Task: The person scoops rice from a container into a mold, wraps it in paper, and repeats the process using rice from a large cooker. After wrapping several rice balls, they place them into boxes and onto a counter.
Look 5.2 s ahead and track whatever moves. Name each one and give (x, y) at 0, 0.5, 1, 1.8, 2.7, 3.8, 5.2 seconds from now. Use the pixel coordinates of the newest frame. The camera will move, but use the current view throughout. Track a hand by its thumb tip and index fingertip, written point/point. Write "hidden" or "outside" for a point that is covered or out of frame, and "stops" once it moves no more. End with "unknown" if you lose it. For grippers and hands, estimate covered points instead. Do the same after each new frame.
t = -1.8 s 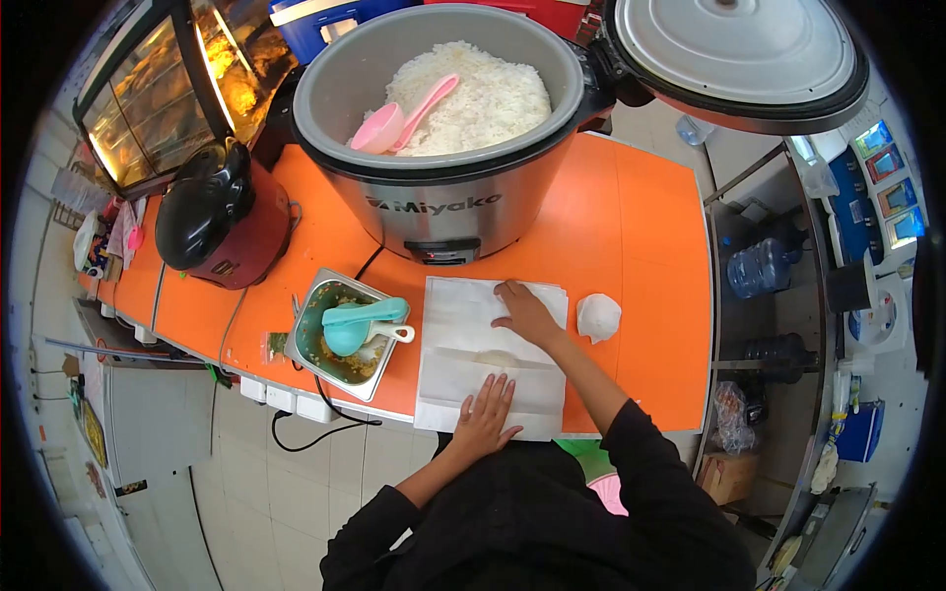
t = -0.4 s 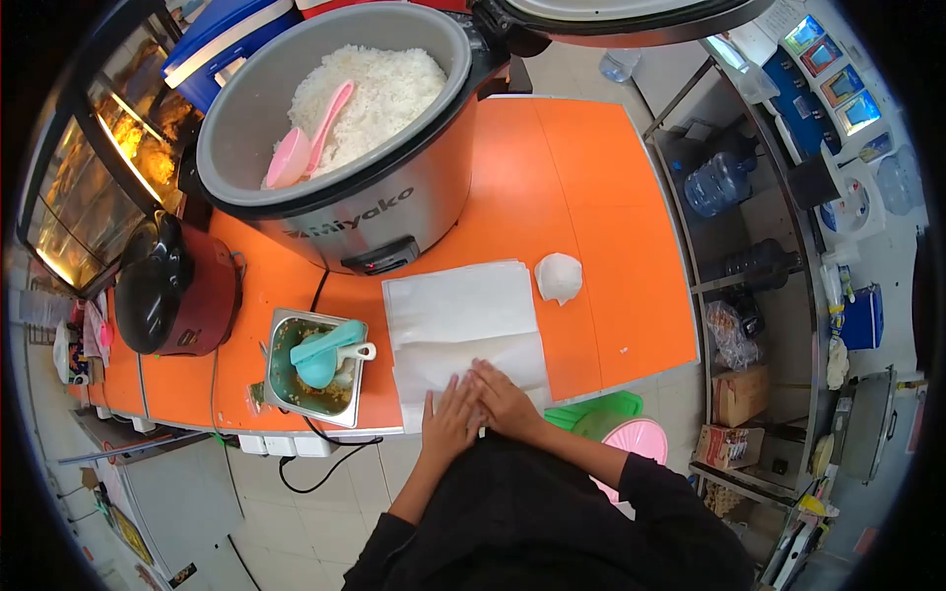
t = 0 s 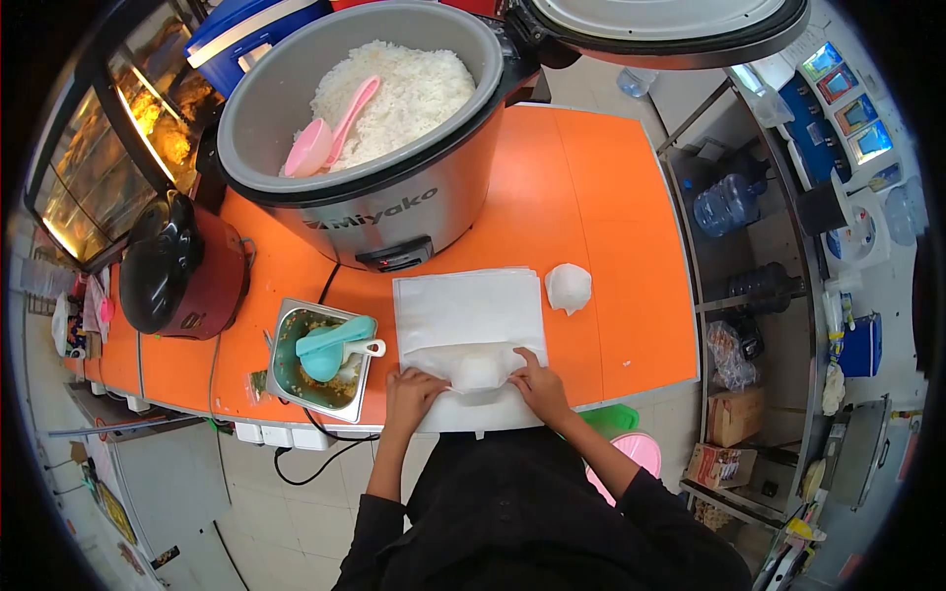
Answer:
pink rice scoop mold: (313, 145) (313, 145) (313, 145) (313, 145) (340, 68) (378, 155) (399, 148)
white paper rice wrap: (475, 368) (474, 353) (469, 348) (594, 342) (604, 335) stops
left hand: (445, 389)/(445, 385) (443, 337)/(452, 318) (460, 372)/(440, 341) (494, 358)/(484, 313) (166, 141)/(170, 133) (209, 123)/(225, 124) (203, 124)/(212, 123)
right hand: (511, 381)/(516, 354) (500, 331)/(495, 321) (491, 367)/(496, 331) (603, 337)/(618, 318) (351, 62)/(333, 50) (341, 133)/(362, 120) (352, 102)/(380, 84)

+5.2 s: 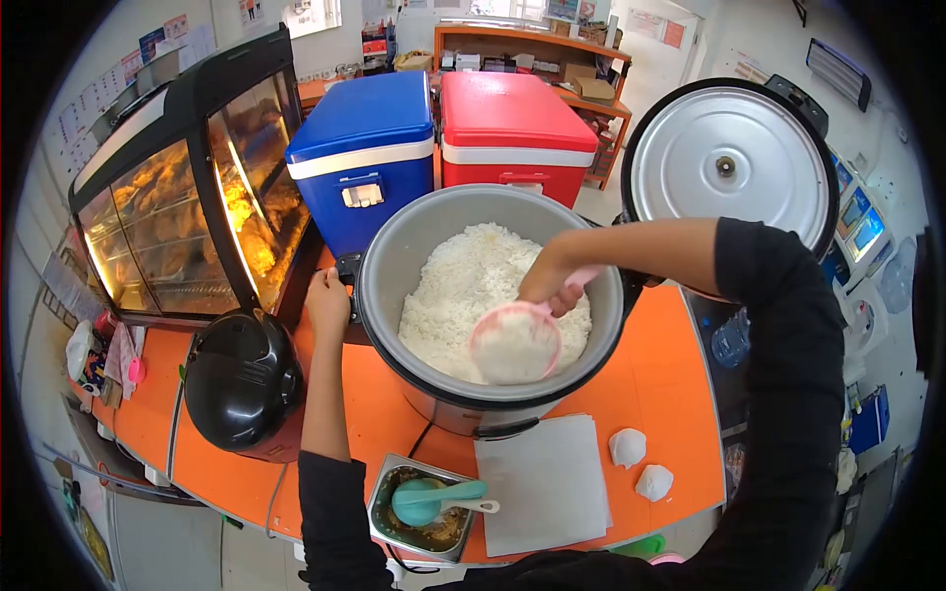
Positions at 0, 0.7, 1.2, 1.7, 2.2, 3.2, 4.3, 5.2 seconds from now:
pink rice scoop mold: (517, 338) (551, 473) (538, 473) (458, 306) (448, 298) stops
white paper rice wrap: (541, 485) (541, 485) (541, 485) (543, 484) (544, 492) (544, 493) (553, 510) (557, 498)
left hand: (331, 268)/(336, 267) (545, 537)/(512, 502) (537, 537)/(511, 506) (516, 541)/(517, 531) (527, 539)/(515, 526) (569, 538)/(561, 515) (530, 530)/(530, 520) (539, 511)/(538, 486)
right hand: (519, 316)/(550, 310) (567, 477)/(576, 480) (565, 495)/(570, 473) (529, 404)/(521, 383) (567, 548)/(559, 542) (541, 468)/(539, 445) (582, 521)/(587, 500) (580, 497)/(580, 482)

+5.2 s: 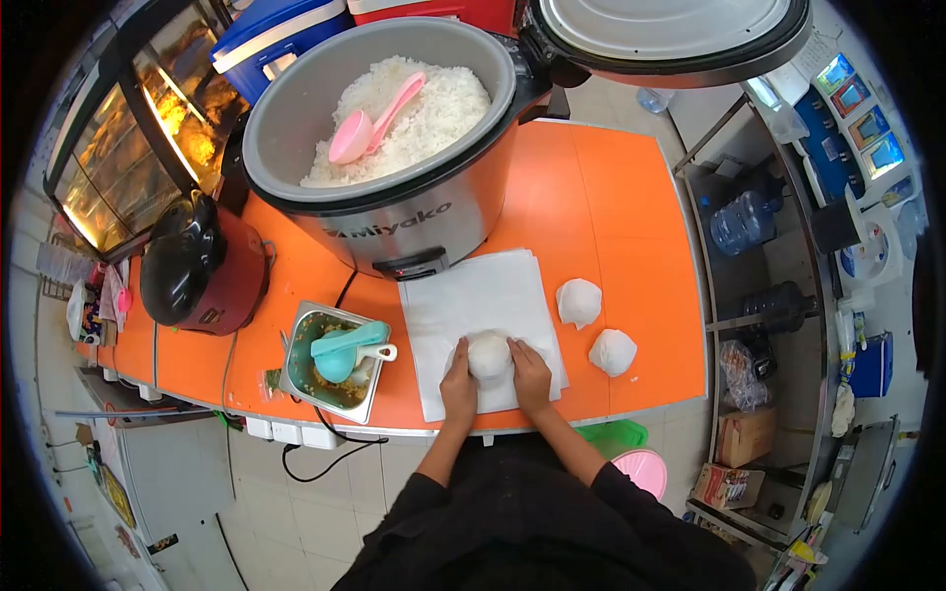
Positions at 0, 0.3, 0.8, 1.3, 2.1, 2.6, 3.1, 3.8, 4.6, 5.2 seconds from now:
pink rice scoop mold: (355, 136) (355, 136) (355, 136) (355, 136) (373, 127) (412, 78) (436, 74) (422, 120) (359, 189) (409, 172)
white paper rice wrap: (488, 356) (480, 346) (540, 318) (561, 249) stops
left hand: (468, 371)/(463, 339) (486, 374)/(454, 347) (526, 314)/(510, 291) (504, 342)/(511, 310) (208, 156)/(209, 145) (244, 134)/(252, 146) (240, 124)/(256, 140) (235, 126)/(253, 140) stops
right hand: (515, 358)/(513, 338) (486, 363)/(502, 325) (561, 314)/(533, 304) (564, 252)/(575, 230) (384, 101)/(373, 99) (406, 70)/(407, 50) (406, 53)/(420, 52) (402, 103)/(423, 100) (346, 147)/(361, 153) (364, 122)/(393, 132)

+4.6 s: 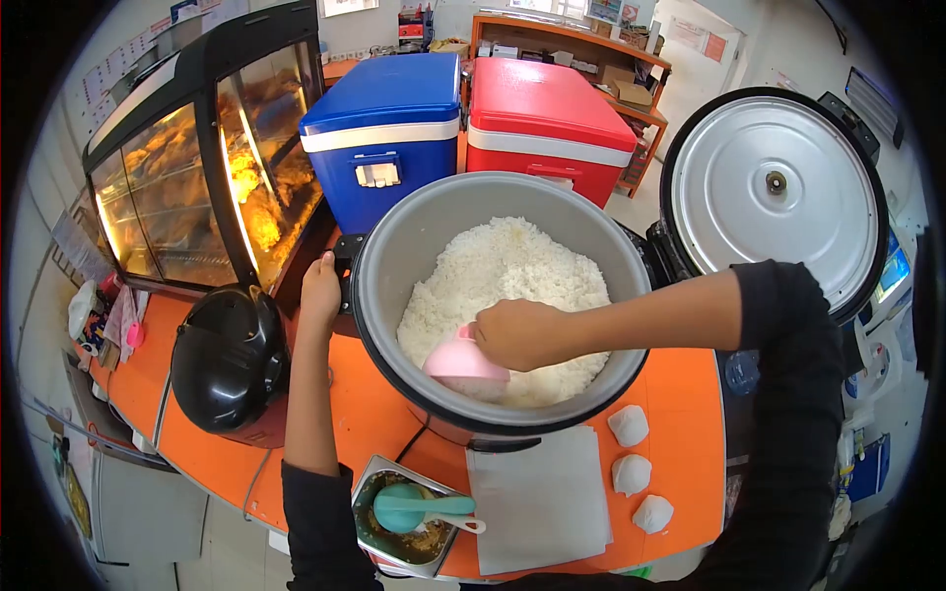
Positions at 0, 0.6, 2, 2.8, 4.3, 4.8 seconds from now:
pink rice scoop mold: (466, 363) (527, 361) (544, 471) (454, 290) stops
white paper rice wrap: (538, 499) (538, 499) (538, 499) (537, 500) (539, 505) (545, 528)
left hand: (326, 250)/(338, 264) (329, 249)/(338, 259) (520, 564)/(506, 532) (535, 581)/(535, 575) (581, 548)/(555, 522) (544, 560)/(554, 540)
right hand: (491, 342)/(497, 345) (527, 330)/(543, 339) (597, 507)/(595, 482) (554, 558)/(554, 551) (550, 508)/(546, 502) (549, 559)/(550, 537)

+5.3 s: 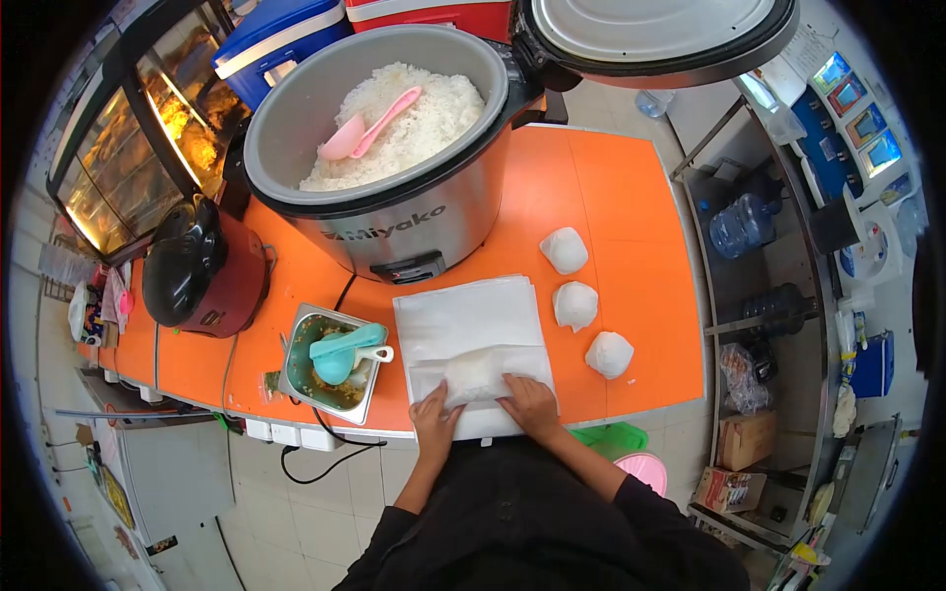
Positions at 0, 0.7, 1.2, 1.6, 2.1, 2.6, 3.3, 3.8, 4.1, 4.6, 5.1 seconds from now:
pink rice scoop mold: (347, 139) (347, 139) (347, 139) (347, 139) (347, 139) (347, 139) (362, 121) (387, 88) (405, 112) (386, 161) (352, 122)
white paper rice wrap: (477, 374) (473, 375) (473, 374) (469, 349) (546, 331) (606, 279) stops
left hand: (463, 409)/(448, 383) (446, 365)/(455, 343) (459, 388)/(443, 355) (479, 375)/(444, 343) (528, 349)/(484, 313) (208, 260)/(184, 231) (238, 125)/(235, 126) (234, 132)/(244, 141) stops
right hand: (506, 398)/(507, 375) (495, 355)/(489, 334) (497, 382)/(494, 357) (477, 341)/(476, 323) (559, 324)/(561, 309) (549, 223)/(545, 213) (386, 90)/(377, 81) (395, 77)/(401, 73) (393, 94)/(409, 89) (367, 141)/(410, 139) (348, 105)/(375, 106)

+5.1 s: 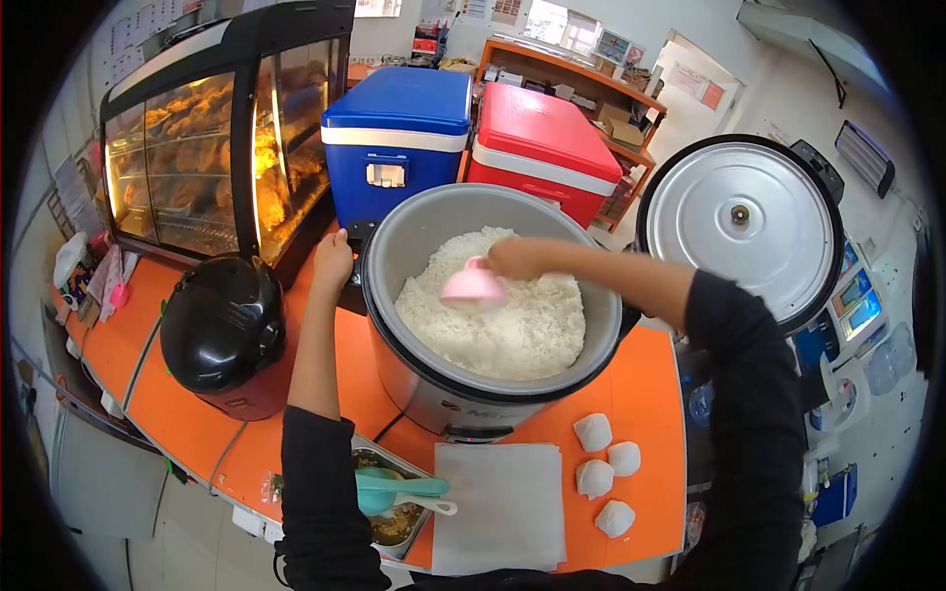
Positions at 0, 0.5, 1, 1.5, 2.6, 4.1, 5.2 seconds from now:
pink rice scoop mold: (475, 285) (450, 320) (466, 351) (491, 347) (493, 501) (441, 293) (441, 293)
left hand: (340, 227)/(346, 242) (342, 226)/(349, 241) (343, 225)/(348, 239) (341, 227)/(340, 233) (506, 551)/(470, 503) (464, 554)/(461, 537) (463, 552)/(433, 528)
right hand: (478, 267)/(495, 274) (459, 289)/(474, 294) (485, 323)/(510, 349) (513, 316)/(540, 336) (506, 530)/(520, 516) (532, 578)/(527, 571) (492, 470)/(493, 445)

